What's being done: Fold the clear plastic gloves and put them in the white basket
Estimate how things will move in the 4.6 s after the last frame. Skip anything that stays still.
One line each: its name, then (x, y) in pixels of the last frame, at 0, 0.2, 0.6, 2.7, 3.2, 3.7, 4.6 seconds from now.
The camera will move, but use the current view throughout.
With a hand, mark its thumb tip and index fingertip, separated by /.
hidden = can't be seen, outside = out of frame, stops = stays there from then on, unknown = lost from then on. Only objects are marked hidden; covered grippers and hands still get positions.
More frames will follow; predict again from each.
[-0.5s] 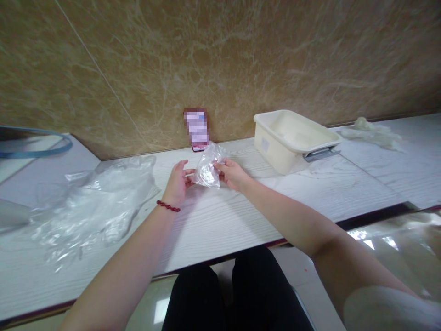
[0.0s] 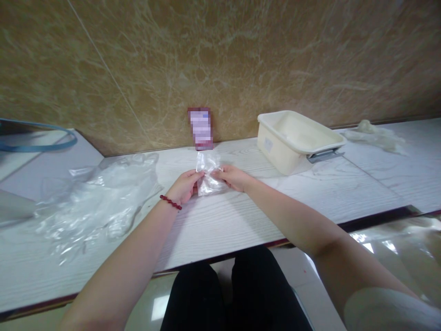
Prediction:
left hand: (207, 173)/(207, 174) (205, 172)/(205, 172) (201, 174)/(202, 174) (207, 178)/(208, 170) (208, 178)/(209, 170) (207, 179)/(208, 171) (211, 183)/(212, 176)
right hand: (210, 172)/(213, 175) (211, 171)/(213, 171) (218, 171)/(216, 169) (287, 136)/(290, 135) (291, 137)/(289, 137) unknown

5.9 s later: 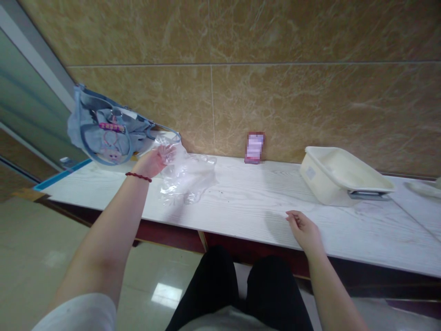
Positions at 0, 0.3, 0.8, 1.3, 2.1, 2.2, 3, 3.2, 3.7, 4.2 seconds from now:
clear plastic glove: (170, 154) (191, 162) (247, 189) (251, 197) (267, 177) (266, 182) (268, 204) (272, 187) (262, 186) (256, 198)
left hand: (163, 146)/(174, 148) (187, 151)/(199, 153) (248, 173)/(247, 177) (254, 175)/(250, 168) (255, 165)/(255, 162) (253, 184)/(254, 180) (268, 209)/(269, 210) (281, 174)/(282, 177) (243, 185)/(247, 185) (260, 227)/(260, 225)
right hand: (289, 217)/(287, 215) (280, 207)/(277, 205) (257, 182)/(257, 174) (267, 169)/(268, 170) (287, 169)/(280, 167) (284, 185)/(277, 183) (271, 207)/(268, 201) (285, 200)/(291, 195) (281, 187)/(277, 190) (269, 185)/(270, 178)

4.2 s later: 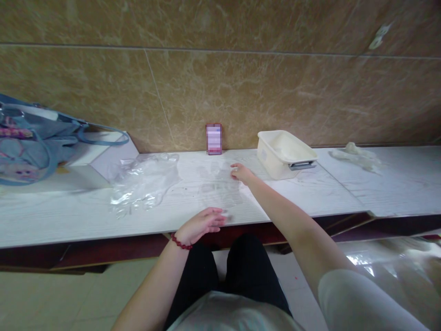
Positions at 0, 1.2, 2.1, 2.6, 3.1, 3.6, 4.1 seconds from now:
left hand: (220, 213)/(221, 211) (226, 173)/(226, 167) (221, 178)/(224, 177) (220, 178)/(220, 179) (211, 171)/(211, 171) (208, 211)/(212, 207) (207, 199)/(208, 198)
right hand: (230, 172)/(230, 166) (231, 178)/(226, 163) (238, 181)/(230, 175) (236, 183)/(230, 177) (238, 185)/(234, 177) (244, 205)/(237, 198) (240, 197)/(237, 195)

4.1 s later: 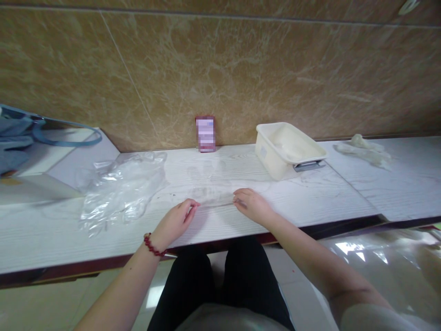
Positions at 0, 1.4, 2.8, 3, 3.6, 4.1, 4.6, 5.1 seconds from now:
clear plastic glove: (216, 195) (212, 196) (208, 171) stops
left hand: (197, 210)/(199, 208) (186, 226)/(196, 209) (194, 164)/(189, 157) (195, 165)/(190, 160) (189, 165)/(186, 161) (180, 167)/(178, 162) (184, 163)/(179, 160) (186, 164)/(184, 158)
right hand: (237, 205)/(233, 202) (237, 204)/(234, 204) (222, 163)/(225, 163) (222, 164)/(225, 163) (221, 163)/(224, 164) stops

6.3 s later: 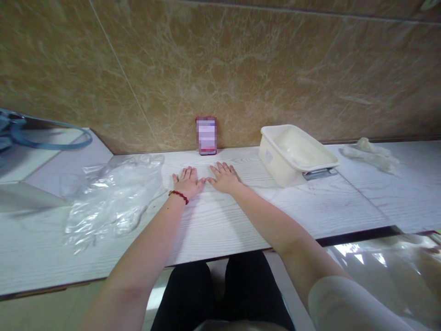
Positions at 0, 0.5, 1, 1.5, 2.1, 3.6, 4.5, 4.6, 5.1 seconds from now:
clear plastic glove: (207, 177) (208, 176) (214, 178) (217, 180) (211, 166) (211, 185) (213, 183) (213, 183) (212, 178)
left hand: (204, 178)/(196, 169) (200, 192)/(202, 182) (211, 193)/(215, 185) (217, 193)/(218, 179) (207, 171)/(214, 170) (203, 182)/(209, 169) (205, 179)/(212, 176) (205, 179)/(212, 174) (203, 176)/(208, 168)
right hand: (208, 178)/(212, 166) (221, 165)/(221, 160) (231, 187)/(228, 186) (228, 186)/(226, 186) (244, 155)/(234, 157) (222, 181)/(216, 179) (225, 175)/(222, 169) (225, 176)/(222, 169) (223, 187)/(221, 170)

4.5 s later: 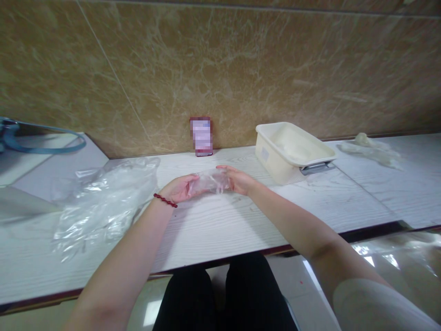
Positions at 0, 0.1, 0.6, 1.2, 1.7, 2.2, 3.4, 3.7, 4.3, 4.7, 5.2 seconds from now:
clear plastic glove: (208, 183) (208, 182) (206, 177) (207, 176) (209, 179) (213, 177) (211, 175) (211, 177) (216, 193) (209, 178) (213, 179)
left hand: (200, 179)/(208, 175) (200, 179)/(207, 174) (197, 176)/(203, 167) (202, 185)/(206, 174) (206, 180)/(205, 173) (194, 167)/(199, 174) (191, 166)/(193, 176) (195, 167)/(198, 177) (214, 186)/(217, 187) (207, 175)/(210, 174) (213, 179)/(214, 176)
right hand: (220, 174)/(217, 168) (220, 174)/(217, 168) (218, 186)/(215, 169) (218, 180)/(218, 172) (221, 167)/(222, 172) (224, 165)/(223, 171) (223, 168)/(216, 171) (221, 167)/(220, 171) (220, 167)/(217, 178) (221, 168)/(218, 173) (218, 175)/(220, 174)

